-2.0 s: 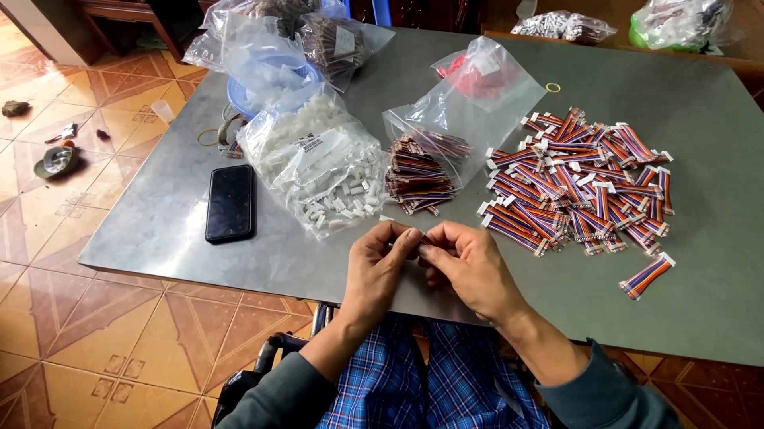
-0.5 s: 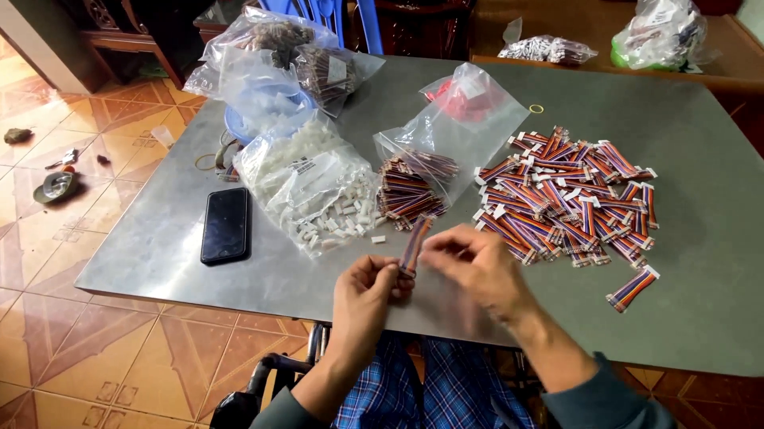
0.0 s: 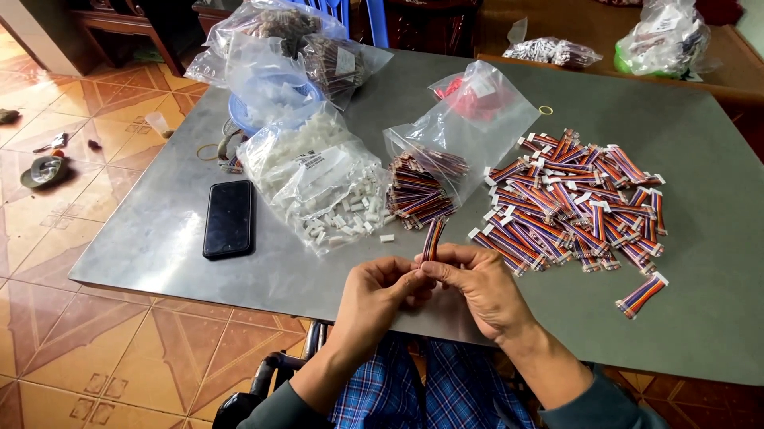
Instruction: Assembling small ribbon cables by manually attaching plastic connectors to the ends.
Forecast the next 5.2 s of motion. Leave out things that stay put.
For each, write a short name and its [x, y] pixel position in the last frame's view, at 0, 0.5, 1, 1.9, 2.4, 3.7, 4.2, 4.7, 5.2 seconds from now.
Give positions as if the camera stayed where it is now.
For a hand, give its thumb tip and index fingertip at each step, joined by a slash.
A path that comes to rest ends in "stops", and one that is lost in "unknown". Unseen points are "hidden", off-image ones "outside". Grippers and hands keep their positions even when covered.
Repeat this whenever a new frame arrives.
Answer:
striped ribbon cable: [431, 247] [442, 264] [431, 292] [419, 267] [445, 261] [439, 256] [440, 257] [441, 261] [442, 266]
small white plastic connector: [387, 238] [387, 238] [387, 238] [387, 238] hidden [413, 247] [416, 250] [419, 256] [423, 262]
left hand: [427, 270]/[432, 279] [441, 288]/[442, 297] [427, 266]/[421, 256] [418, 252]/[417, 266] [414, 266]/[402, 246] [406, 243]/[415, 235] [411, 245]/[419, 237] [417, 249]/[423, 240] [418, 258]/[423, 244]
right hand: [423, 266]/[416, 259] [436, 257]/[435, 253] [406, 286]/[422, 297] [409, 267]/[409, 279] [433, 256]/[436, 269] [428, 257]/[429, 267] [428, 256]/[429, 265] [434, 263]/[436, 275] [433, 266]/[441, 276]

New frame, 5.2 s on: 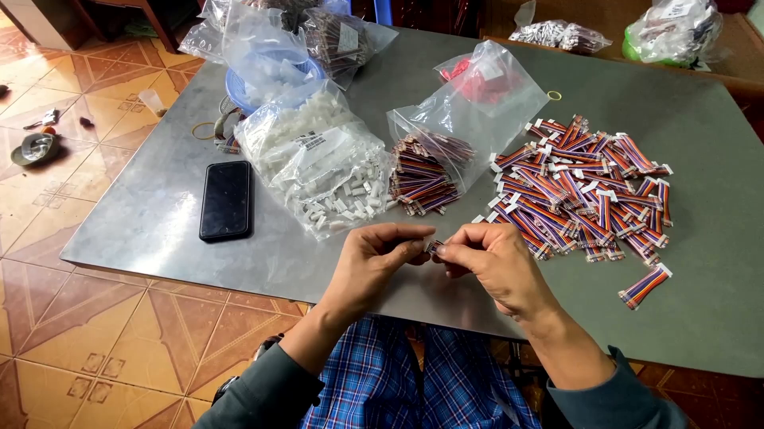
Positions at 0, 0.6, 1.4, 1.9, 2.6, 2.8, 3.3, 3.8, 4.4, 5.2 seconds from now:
left hand: [423, 244]/[428, 229] [419, 246]/[425, 233] [420, 247]/[427, 235] [420, 249]/[427, 235] [420, 248]/[427, 238] [419, 251]/[428, 240] [417, 230]/[425, 227] [425, 227]/[427, 243] stops
right hand: [437, 252]/[446, 262] [439, 252]/[438, 263] [439, 245]/[442, 262] [435, 253]/[438, 257] [436, 247]/[437, 249] [432, 250]/[432, 252] [431, 247]/[431, 254] [426, 240]/[425, 250] [420, 248]/[423, 253] [420, 245]/[417, 256]

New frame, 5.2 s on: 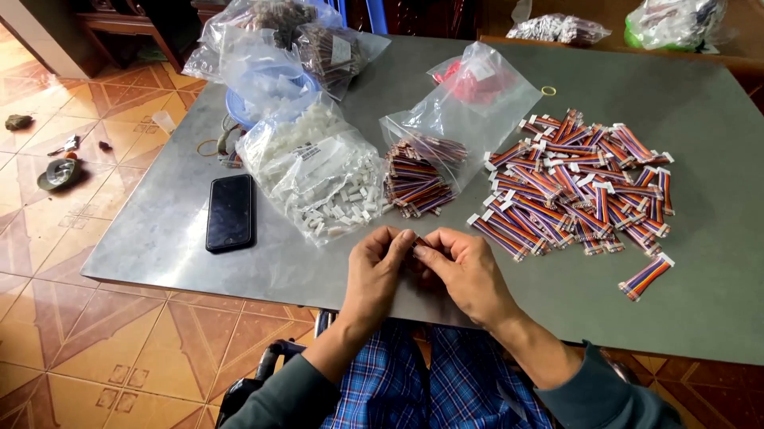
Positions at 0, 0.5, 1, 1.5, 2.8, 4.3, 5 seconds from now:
striped ribbon cable: [429, 247] [461, 234] [461, 236] [457, 236] [493, 225] [498, 220] [498, 220]
striped ribbon cable: hidden hidden [404, 214] [411, 224] [418, 220] [427, 233] [426, 258]
small white plastic connector: [415, 240] [444, 225] [443, 224] [441, 228] [471, 215] [476, 202] [476, 202]
left hand: [413, 229]/[420, 250] [403, 208]/[405, 202] [384, 233]/[398, 227] [405, 253]/[404, 243] [413, 247]/[410, 238] [431, 266]/[427, 270] [418, 242]/[413, 232]
right hand: [414, 246]/[412, 257] [445, 238]/[445, 243] [442, 240]/[444, 241] [443, 239]/[442, 246] [478, 224]/[484, 213] [414, 247]/[416, 241] [406, 249]/[417, 257]

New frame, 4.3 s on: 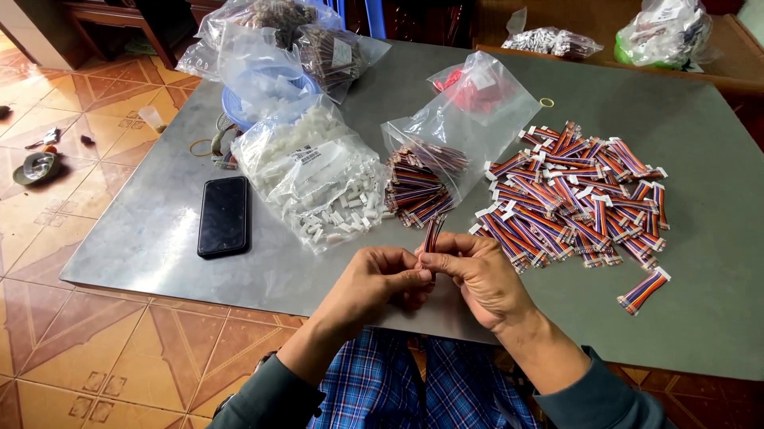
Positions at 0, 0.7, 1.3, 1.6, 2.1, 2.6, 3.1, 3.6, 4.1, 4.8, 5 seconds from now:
striped ribbon cable: [431, 242] [429, 267] [428, 279] [432, 283] [417, 259] [435, 263] [441, 261] [437, 251] stops
left hand: [434, 276]/[430, 280] [423, 251]/[416, 240] [426, 254]/[422, 252] [429, 255]/[424, 258] [411, 238]/[411, 246] [415, 239]/[404, 230] [363, 232]/[357, 227] [375, 220]/[373, 207] [404, 233]/[410, 224] [409, 234]/[414, 228] [409, 235]/[414, 229]
right hand: [417, 256]/[419, 250] [409, 258]/[420, 266] [407, 268]/[418, 275] [408, 272]/[421, 278] [406, 261]/[407, 266] [416, 253]/[417, 260] [422, 252]/[423, 257] stops

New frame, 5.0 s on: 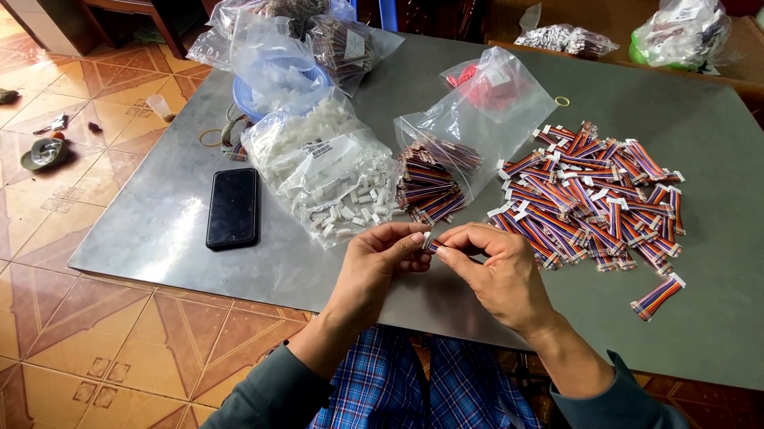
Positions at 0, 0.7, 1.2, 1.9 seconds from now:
small white plastic connector: [426, 240] [436, 249] stops
left hand: [422, 235]/[427, 229] [434, 246]/[437, 234] [427, 256]/[432, 242] [427, 254]/[432, 239]

